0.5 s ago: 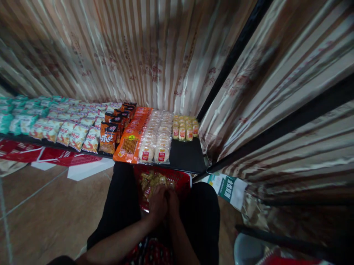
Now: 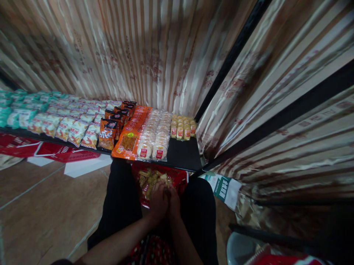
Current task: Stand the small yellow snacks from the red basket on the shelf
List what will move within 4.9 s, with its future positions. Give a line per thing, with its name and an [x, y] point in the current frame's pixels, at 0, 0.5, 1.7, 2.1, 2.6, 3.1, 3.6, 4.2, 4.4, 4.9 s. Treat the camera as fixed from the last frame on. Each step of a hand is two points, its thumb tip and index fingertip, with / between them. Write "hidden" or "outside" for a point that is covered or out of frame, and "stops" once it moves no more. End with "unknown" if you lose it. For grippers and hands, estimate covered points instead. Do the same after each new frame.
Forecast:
small yellow snack packet with red label: [164, 180] [169, 181] [177, 173] [180, 169] [186, 156] [193, 147] [198, 142] [201, 136] [202, 133] [202, 129]
left hand: [164, 192]/[169, 187] [164, 190]/[168, 185] [171, 179]/[172, 176] [172, 174]/[174, 170] [176, 164]/[177, 160] [183, 157]/[184, 153] [187, 151]/[189, 149] [192, 145]/[193, 144] [194, 143]/[196, 143] unknown

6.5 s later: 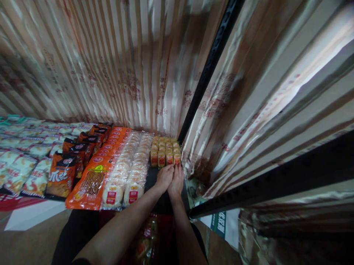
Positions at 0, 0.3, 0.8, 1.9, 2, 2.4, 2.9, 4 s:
left hand: [173, 167]/[177, 166] [171, 169]/[175, 166] [169, 160]/[163, 151] [165, 145]/[164, 140] [165, 145]/[164, 140] [166, 145]/[164, 138] [169, 171]/[164, 159] [165, 169]/[164, 159]
right hand: [172, 173]/[175, 164] [172, 173]/[175, 163] [175, 159]/[178, 152] [169, 143]/[171, 140] [169, 143]/[170, 141] [174, 143]/[175, 140] [170, 159]/[178, 152] [167, 158]/[176, 152]

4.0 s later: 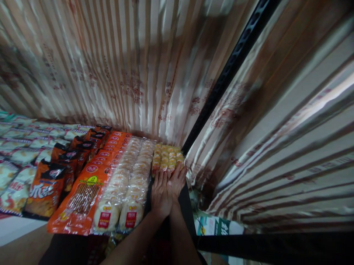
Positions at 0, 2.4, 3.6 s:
right hand: [170, 171]/[180, 164] [133, 250]/[132, 241] [120, 256]/[122, 245]

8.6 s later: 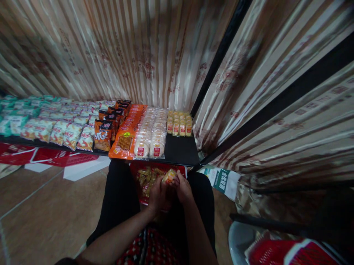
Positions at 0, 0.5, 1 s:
small yellow snack packet with red label: [169, 177] [172, 171] [174, 165]
left hand: [164, 181]/[167, 178] [167, 174]/[170, 171] [168, 171]/[171, 167]
right hand: [177, 170]/[173, 174] [174, 173]/[172, 171] [174, 170]/[175, 166]

